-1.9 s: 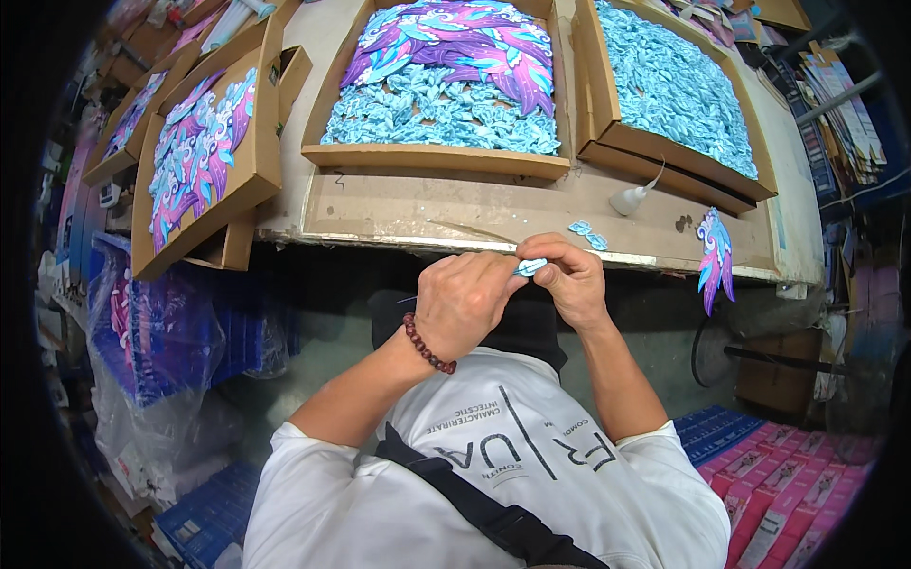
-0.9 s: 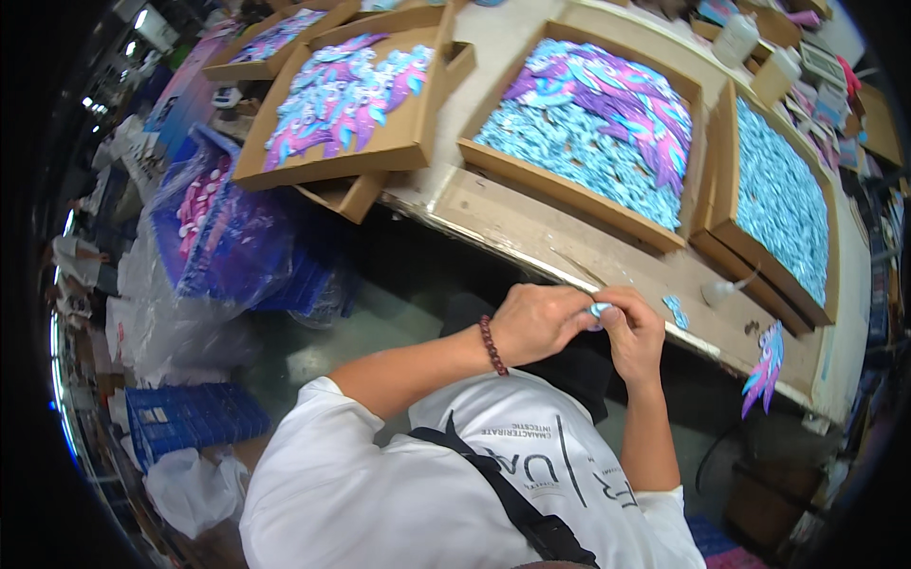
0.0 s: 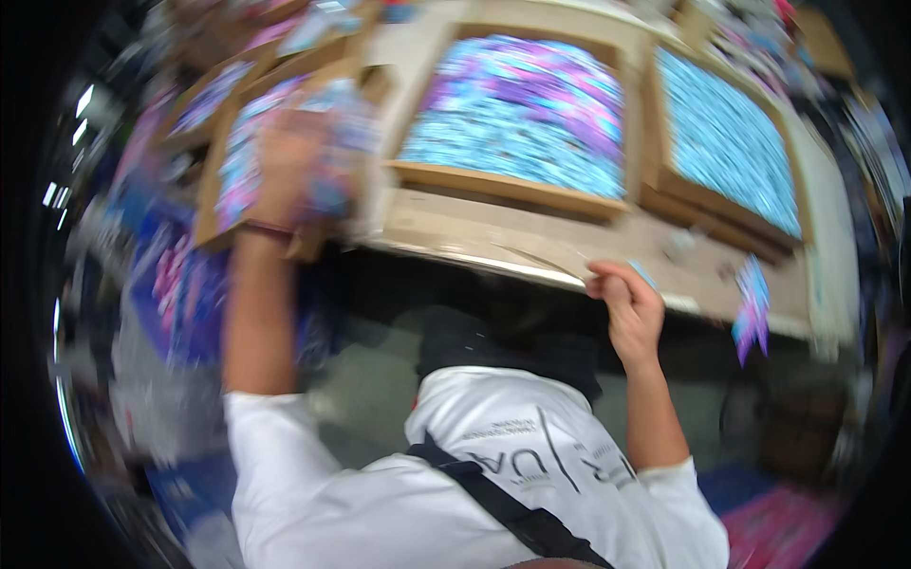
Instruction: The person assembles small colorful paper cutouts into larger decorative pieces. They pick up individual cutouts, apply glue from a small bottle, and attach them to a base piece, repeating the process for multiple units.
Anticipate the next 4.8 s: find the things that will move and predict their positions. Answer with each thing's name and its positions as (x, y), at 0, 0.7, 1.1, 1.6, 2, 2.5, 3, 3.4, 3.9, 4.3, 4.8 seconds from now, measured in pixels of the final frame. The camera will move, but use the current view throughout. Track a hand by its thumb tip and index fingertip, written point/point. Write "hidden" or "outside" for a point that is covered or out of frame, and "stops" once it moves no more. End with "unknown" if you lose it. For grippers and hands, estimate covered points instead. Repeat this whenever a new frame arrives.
purple and blue wing cutout: (749, 306) (747, 300) (743, 287) (746, 269) (742, 318) (640, 352) (632, 355) (631, 357) (601, 349) (612, 342) (614, 329)
small light blue clip piece: (630, 269) (630, 267) (618, 259) (627, 282) (633, 288) (635, 298) (637, 302) (637, 307) (625, 312) (629, 315) (628, 307)
left hand: (334, 136)/(324, 109) (625, 265)/(626, 256) (617, 252)/(609, 256) (621, 273)/(617, 276) (629, 276)/(624, 283) (632, 289)/(629, 296) (630, 288)/(630, 297) (635, 299)/(632, 301) (622, 322)/(621, 309) (625, 324)/(622, 320) (623, 312)/(619, 312)
right hand: (607, 279)/(593, 271) (760, 300)/(765, 296) (739, 278)/(756, 273) (745, 281)/(749, 274) (752, 298)/(761, 273) (647, 305)/(646, 287) (643, 309)/(643, 294) (644, 309)/(642, 298) (630, 314)/(627, 314) (633, 317)/(628, 311) (625, 310)/(628, 308)

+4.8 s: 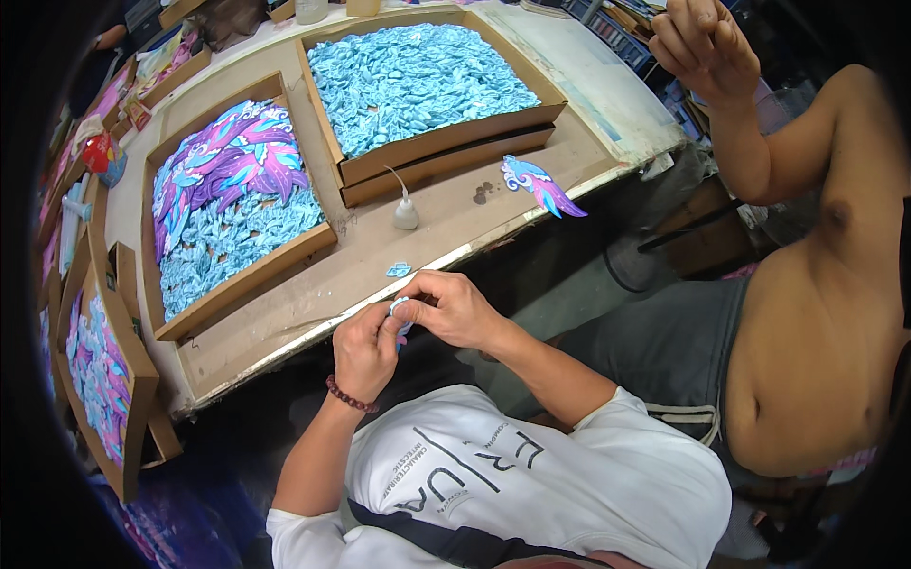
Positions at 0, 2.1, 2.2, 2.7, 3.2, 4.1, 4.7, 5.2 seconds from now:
purple and blue wing cutout: (403, 331) (348, 357) (338, 365) (255, 398) (86, 358) hidden hidden hidden
purple and blue wing cutout: (539, 186) (539, 186) (519, 176) (528, 158) (573, 171) (526, 241) (413, 348) (410, 356)
small light blue clip piece: (399, 304) (326, 322) (318, 330) (232, 348) (58, 320) hidden hidden hidden
left hand: (398, 312)/(398, 311) (327, 333)/(340, 332) (320, 339)/(333, 335) (229, 362)/(240, 352) (57, 330)/(65, 326) (215, 239)/(217, 233) (348, 314)/(362, 307) (364, 322)/(370, 314)
right hand: (396, 309)/(403, 302) (451, 220)/(454, 217) (492, 180)/(503, 174) (531, 164)/(539, 167) (572, 142)/(573, 124) (526, 199)/(520, 184) (387, 307)/(378, 295) (379, 325)/(374, 315)

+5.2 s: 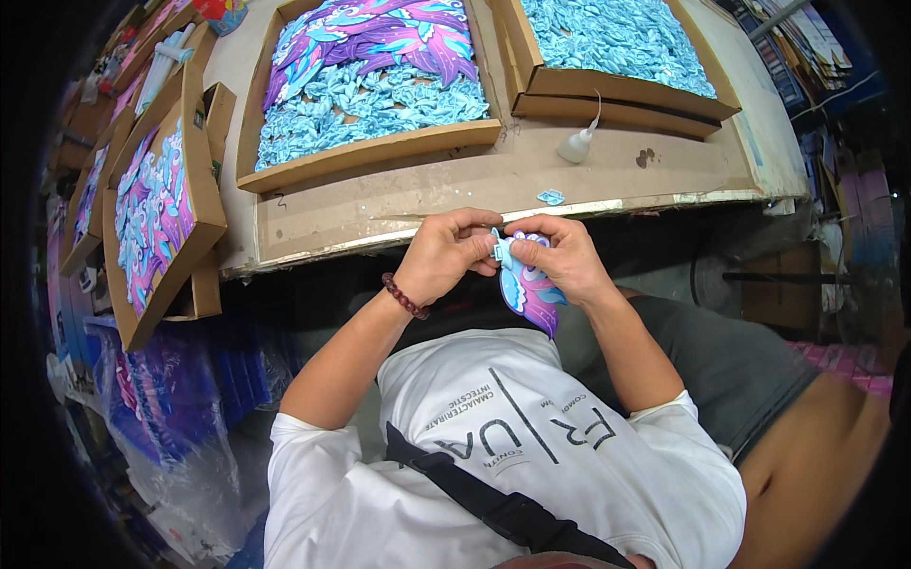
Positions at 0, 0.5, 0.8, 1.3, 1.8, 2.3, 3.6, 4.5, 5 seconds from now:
purple and blue wing cutout: (528, 289) (531, 291) (533, 288) (535, 291) (562, 292) (575, 292) (563, 262) (561, 267) (545, 263)
small light blue clip piece: (497, 242) (499, 248) (498, 246) (498, 241) (446, 178) (436, 173) stops
left hand: (494, 237)/(499, 231) (490, 235)/(498, 236) (490, 233)/(496, 235) (489, 230)/(497, 228) (436, 175)/(433, 171) (531, 188)/(533, 183) (546, 190)/(544, 200) (543, 193)/(545, 204) (556, 222)/(550, 205)
right hand: (511, 246)/(504, 233) (516, 241)/(509, 231) (524, 234)/(515, 226) (526, 235)/(517, 228) (555, 243)/(546, 233) (570, 241)/(562, 229) (565, 203)/(561, 196) (566, 204)/(559, 198) (563, 208)/(556, 204)

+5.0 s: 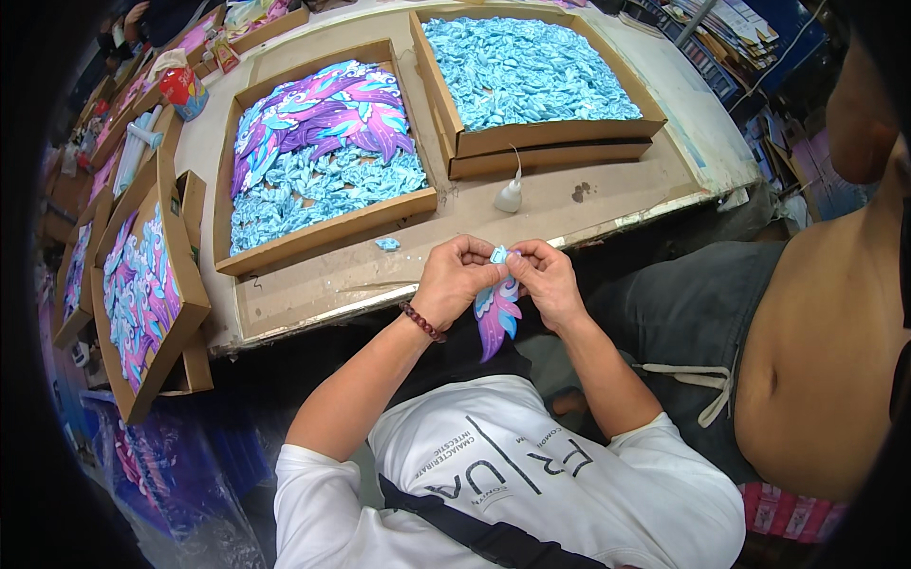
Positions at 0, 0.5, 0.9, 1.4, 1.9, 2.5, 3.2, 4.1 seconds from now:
purple and blue wing cutout: (497, 309) (487, 319) (494, 299) (494, 302) (476, 302) (486, 287) (480, 290) (124, 270)
small light blue clip piece: (500, 255) (499, 271) (500, 272) (493, 278) (479, 274) (490, 274) (481, 275) (100, 267)
left hand: (503, 270)/(496, 256) (499, 283)/(491, 269) (501, 283)/(497, 277) (493, 284)/(493, 277) (473, 284)/(475, 274) (489, 289)/(488, 282) (482, 283)/(481, 279) (105, 273)/(98, 269)
right hand: (507, 256)/(503, 253) (502, 266)/(500, 267) (506, 267)/(499, 266) (491, 276)/(502, 277) (483, 281)/(483, 271) (495, 273)/(484, 262) (489, 270)/(475, 266) (590, 200)/(577, 203)

